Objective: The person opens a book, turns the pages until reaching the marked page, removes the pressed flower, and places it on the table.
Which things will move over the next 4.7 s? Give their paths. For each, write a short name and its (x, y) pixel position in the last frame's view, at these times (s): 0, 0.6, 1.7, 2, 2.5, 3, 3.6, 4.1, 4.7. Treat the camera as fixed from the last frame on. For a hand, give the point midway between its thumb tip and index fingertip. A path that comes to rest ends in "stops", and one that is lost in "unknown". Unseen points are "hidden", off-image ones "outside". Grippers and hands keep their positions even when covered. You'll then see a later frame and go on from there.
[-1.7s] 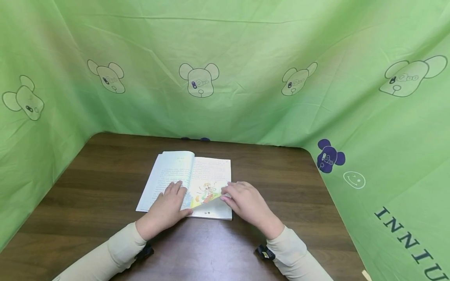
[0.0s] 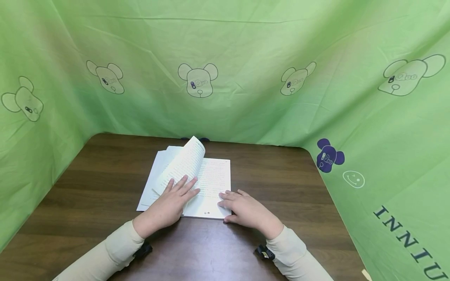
left hand: (201, 196) (196, 202) (204, 207) (203, 207) (202, 199) (197, 185) (200, 189) (199, 190) (199, 197)
right hand: (233, 213) (234, 213) (237, 200) (236, 197) (237, 187) (233, 206) (234, 213) (234, 212) unknown

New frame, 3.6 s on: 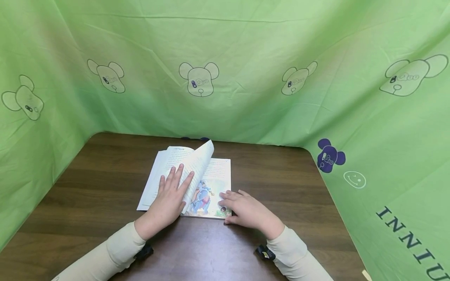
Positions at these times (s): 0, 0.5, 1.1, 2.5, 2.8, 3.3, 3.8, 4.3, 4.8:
left hand: (200, 189) (199, 190) (199, 196) (203, 202) (201, 196) (195, 184) (196, 185) (199, 187) (194, 196)

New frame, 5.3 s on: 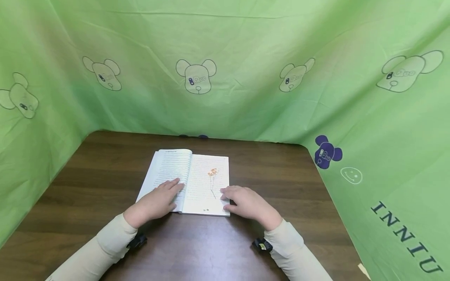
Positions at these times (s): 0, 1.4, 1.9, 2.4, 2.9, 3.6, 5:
pressed orange flower with thin stem: (212, 179) (212, 179) (209, 180) (207, 180) (207, 178) (217, 168) (240, 168)
right hand: (236, 204) (226, 195) (230, 193) (231, 192) (232, 189) (241, 182) (262, 178)

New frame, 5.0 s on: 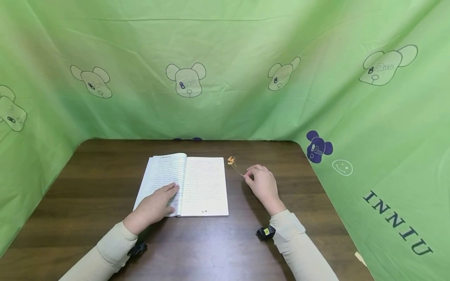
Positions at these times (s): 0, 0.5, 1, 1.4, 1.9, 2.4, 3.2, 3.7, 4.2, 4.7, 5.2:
right hand: (258, 176) (259, 179) (260, 181) (259, 183) (258, 184) (258, 182) (257, 178) (252, 179) (243, 182) (233, 193) (230, 201)

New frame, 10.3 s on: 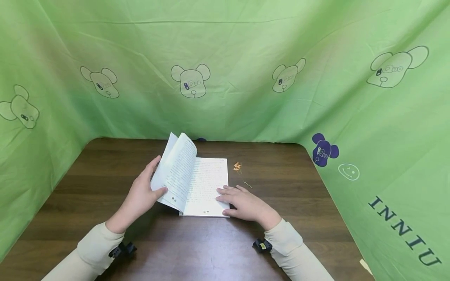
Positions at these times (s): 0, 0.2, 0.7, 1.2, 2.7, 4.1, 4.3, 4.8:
yellow-covered illustrated book: (191, 182) (191, 182) (193, 182) (197, 183) (205, 182) stops
left hand: (175, 173) (175, 172) (183, 175) (192, 180) (214, 183) (223, 201) (222, 202) (225, 206)

